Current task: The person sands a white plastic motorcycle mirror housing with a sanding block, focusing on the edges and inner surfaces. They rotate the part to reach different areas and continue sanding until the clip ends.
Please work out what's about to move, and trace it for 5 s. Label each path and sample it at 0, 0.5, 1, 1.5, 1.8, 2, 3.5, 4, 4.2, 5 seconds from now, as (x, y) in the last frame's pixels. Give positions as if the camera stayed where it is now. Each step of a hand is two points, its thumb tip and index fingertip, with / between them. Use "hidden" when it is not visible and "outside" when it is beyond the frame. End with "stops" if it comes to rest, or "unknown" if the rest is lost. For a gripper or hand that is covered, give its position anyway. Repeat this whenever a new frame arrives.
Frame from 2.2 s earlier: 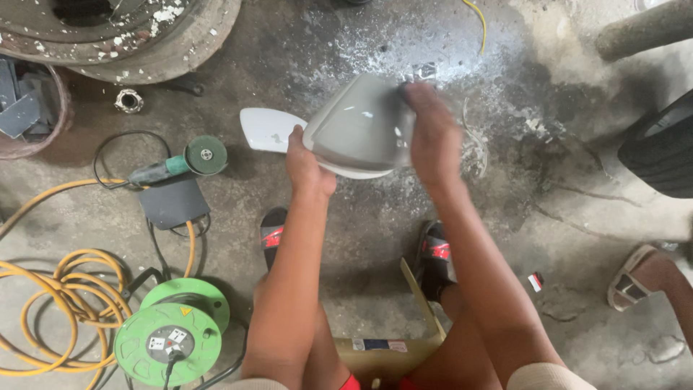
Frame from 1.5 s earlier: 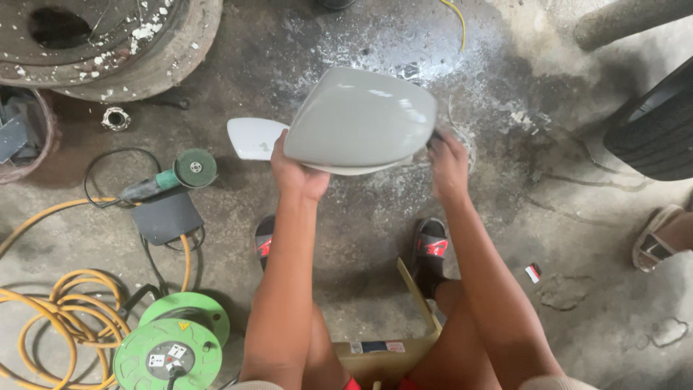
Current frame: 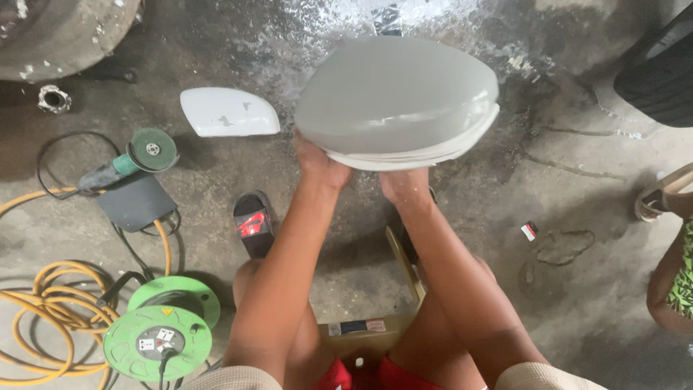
grey-white mirror housing: (396, 103) (361, 118) (372, 107) (352, 108) (337, 105) (328, 102) (329, 89) (357, 112) (375, 135) (370, 157)
black and yellow sanding block: hidden (461, 94) (455, 120) (427, 157) (408, 150) (398, 161) (402, 138) (413, 147) (425, 135) (413, 122)
left hand: (303, 96)/(332, 75) (234, 89)/(296, 58) (361, 170)/(367, 127) (348, 133)/(353, 112) (330, 123)/(341, 109) (340, 125)/(343, 111) (341, 101)/(354, 91) (287, 94)/(350, 78) (389, 148)/(388, 100) (362, 119)/(388, 127)
right hand: (394, 125)/(390, 104) (491, 104)/(462, 75) (457, 107)/(470, 90) (423, 145)/(437, 131) (404, 137)/(414, 127) (392, 150)/(405, 142) (396, 124)/(405, 124) (394, 140)/(416, 130) (407, 117)/(430, 112) (392, 117)/(415, 110)

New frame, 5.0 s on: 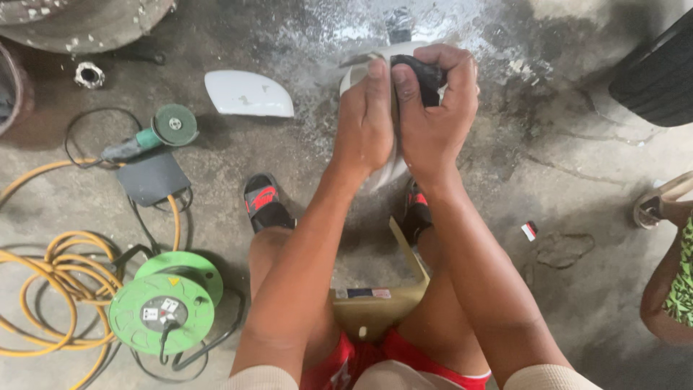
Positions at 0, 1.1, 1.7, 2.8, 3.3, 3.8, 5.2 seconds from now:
grey-white mirror housing: (379, 114) (379, 108) (370, 108) (372, 86) (386, 96) (390, 105) (431, 60)
black and yellow sanding block: (418, 80) (416, 101) (400, 121) (416, 31) (374, 55) (357, 49) (355, 45)
left hand: (374, 69)/(395, 93) (365, 66)/(400, 79) (350, 63)/(385, 81) (331, 55)/(363, 47) (397, 87)/(375, 50) (370, 70)/(353, 40) (346, 73)/(331, 42)
right hand: (400, 75)/(421, 68) (392, 92)/(408, 86) (380, 101)/(394, 97) (431, 61)/(440, 63) (402, 69)/(414, 70) (481, 46)/(478, 23) (444, 116)/(447, 94)

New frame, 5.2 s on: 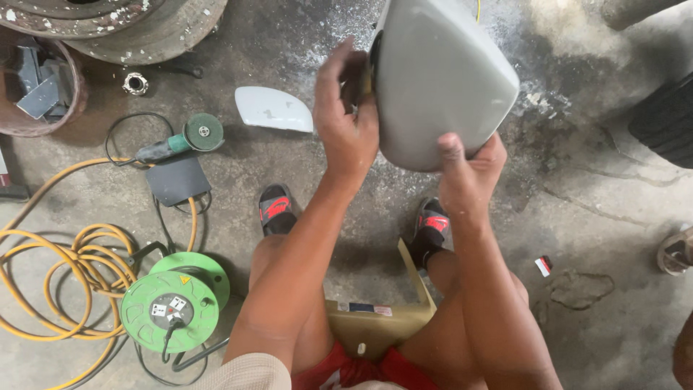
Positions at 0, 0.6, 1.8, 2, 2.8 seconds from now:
grey-white mirror housing: (442, 85) (415, 129) (462, 77) (462, 79) (449, 86)
black and yellow sanding block: (370, 67) (364, 89) (402, 123) (403, 131) (419, 144)
left hand: (361, 91)/(349, 63) (376, 89)/(388, 77) (417, 126)/(400, 97) (419, 131)/(402, 117) (433, 140)/(420, 123)
right hand: (451, 136)/(456, 117) (396, 191)/(401, 122) (455, 111)/(442, 97) (450, 112)/(441, 102) (490, 108)/(459, 92)

